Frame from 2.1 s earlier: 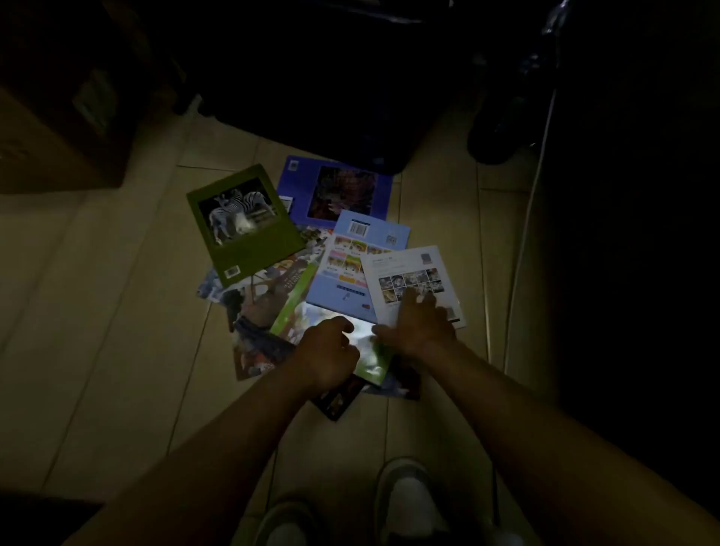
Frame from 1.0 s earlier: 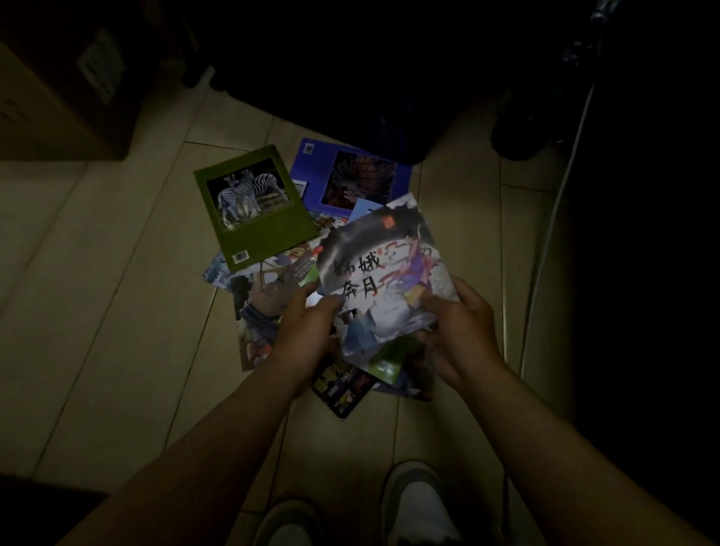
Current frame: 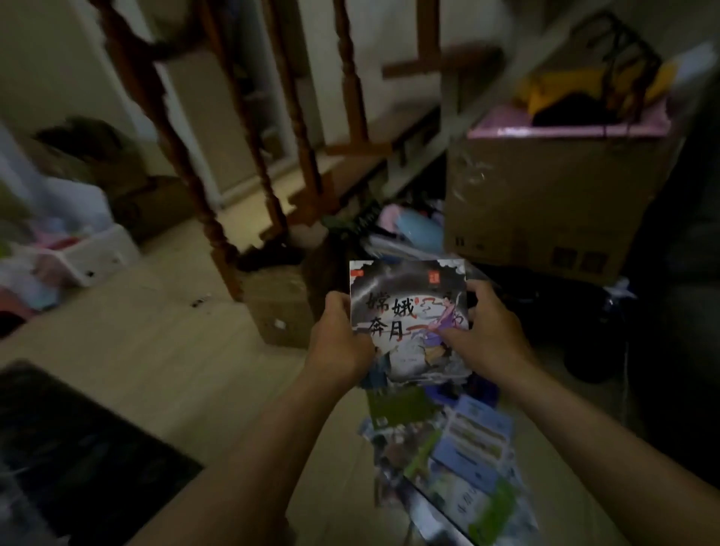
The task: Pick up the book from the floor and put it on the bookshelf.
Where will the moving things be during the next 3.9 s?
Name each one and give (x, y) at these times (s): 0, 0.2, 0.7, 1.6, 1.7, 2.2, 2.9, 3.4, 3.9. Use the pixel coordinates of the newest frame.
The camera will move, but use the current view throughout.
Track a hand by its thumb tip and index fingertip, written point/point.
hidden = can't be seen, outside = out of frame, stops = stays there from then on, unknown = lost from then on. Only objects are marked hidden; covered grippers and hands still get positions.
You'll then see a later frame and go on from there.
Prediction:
square Chang'e picture book (嫦娥奔月): (409, 321) (278, 280) hidden hidden hidden hidden hidden hidden hidden
left hand: (352, 330)/(349, 308) (207, 297)/(186, 265) unknown
right hand: (433, 322)/(447, 283) (335, 276)/(357, 218) unknown

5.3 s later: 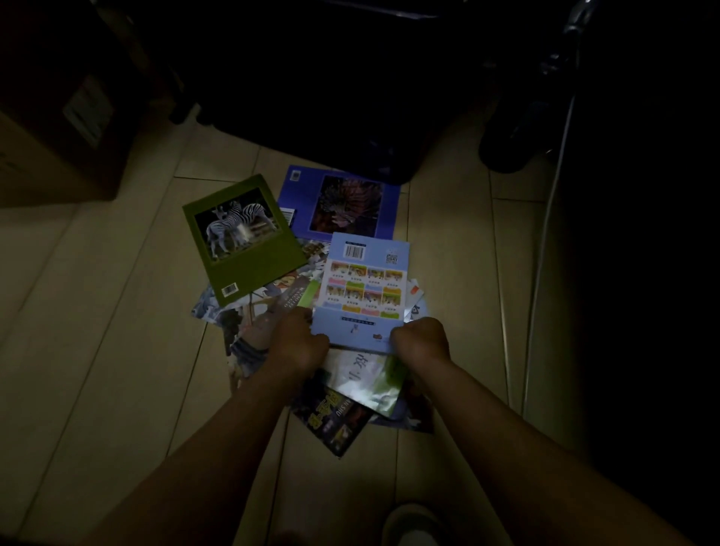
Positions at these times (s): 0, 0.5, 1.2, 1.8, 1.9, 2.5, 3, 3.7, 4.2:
light blue idiom book (成语接龙): (362, 293) (359, 285) (228, 169) hidden hidden hidden hidden hidden hidden
left hand: (322, 336)/(313, 316) (324, 326)/(314, 291) outside unknown
right hand: (396, 334)/(402, 340) (404, 301)/(397, 294) outside unknown

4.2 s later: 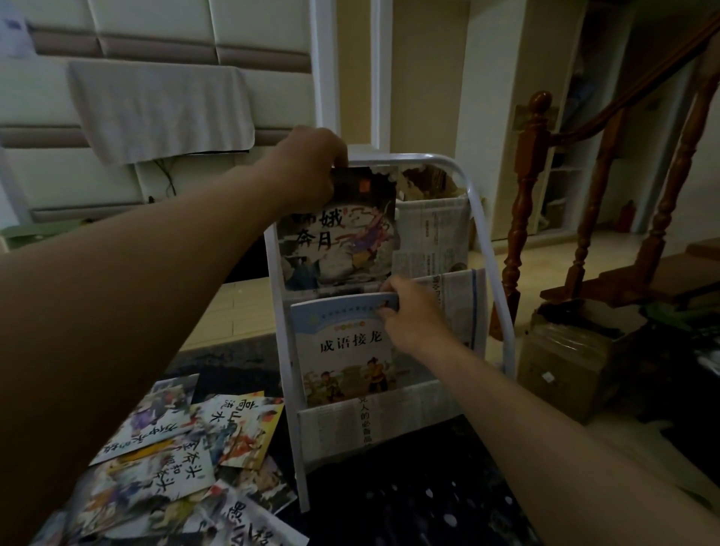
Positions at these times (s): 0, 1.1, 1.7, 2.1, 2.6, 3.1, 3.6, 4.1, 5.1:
square Chang'e picture book (嫦娥奔月): (338, 231) (333, 277) (333, 278) (339, 280) (328, 273) stops
light blue idiom book (成语接龙): (349, 358) (347, 355) (339, 355) (336, 341) stops
left hand: (333, 185)/(343, 167) (322, 242)/(328, 231) (318, 241)/(323, 226) (372, 242)/(370, 228) (628, 309)/(628, 302) outside outside outside outside
right hand: (381, 304)/(378, 298) (379, 307)/(386, 290) (364, 337)/(382, 318) (408, 315)/(421, 304) (665, 350)/(682, 332) outside outside outside outside

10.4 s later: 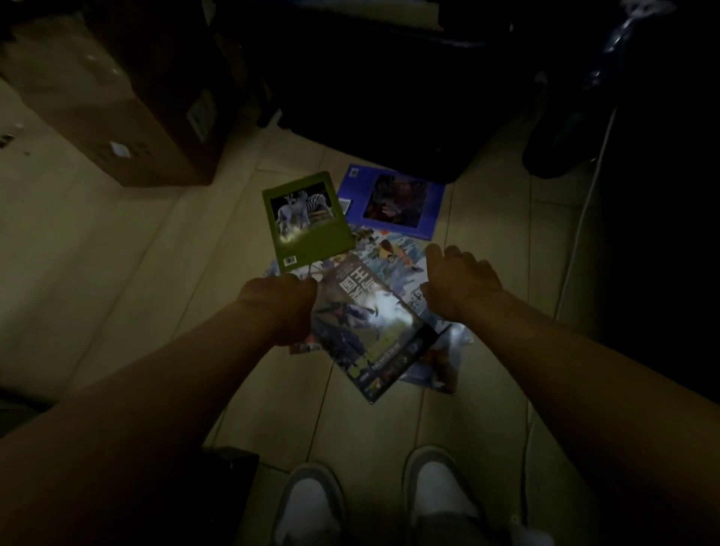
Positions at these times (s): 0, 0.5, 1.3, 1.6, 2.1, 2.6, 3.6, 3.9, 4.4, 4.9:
brown bird encyclopedia (鸟类王国): (362, 324) (358, 324) (341, 320) (310, 293) (46, 42) hidden hidden hidden hidden hidden
left hand: (307, 316)/(307, 286) (342, 352)/(337, 342) (348, 293)/(355, 251) (325, 255)/(342, 242) outside unknown
right hand: (426, 285)/(431, 247) (415, 323)/(426, 313) (392, 292)/(387, 283) (372, 245)/(361, 233) outside unknown

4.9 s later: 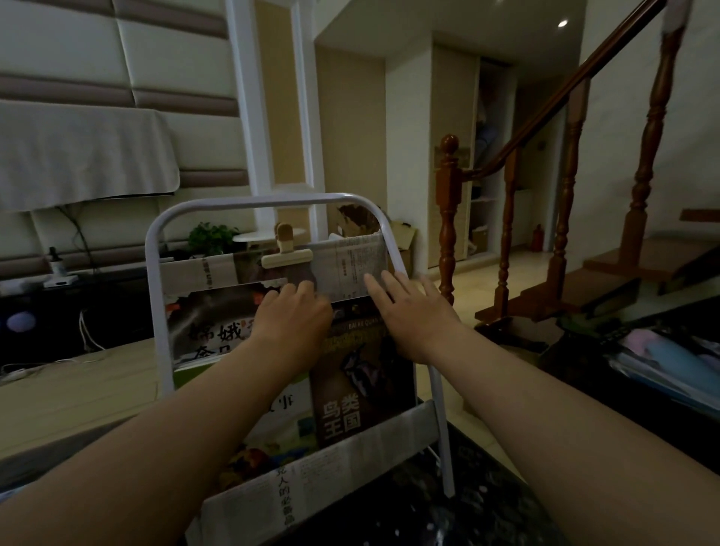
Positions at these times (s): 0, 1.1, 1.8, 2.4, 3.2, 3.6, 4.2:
left hand: (326, 326)/(321, 301) (421, 351)/(423, 324) outside outside outside outside outside
right hand: (392, 326)/(369, 267) (585, 372)/(573, 308) outside outside outside outside outside

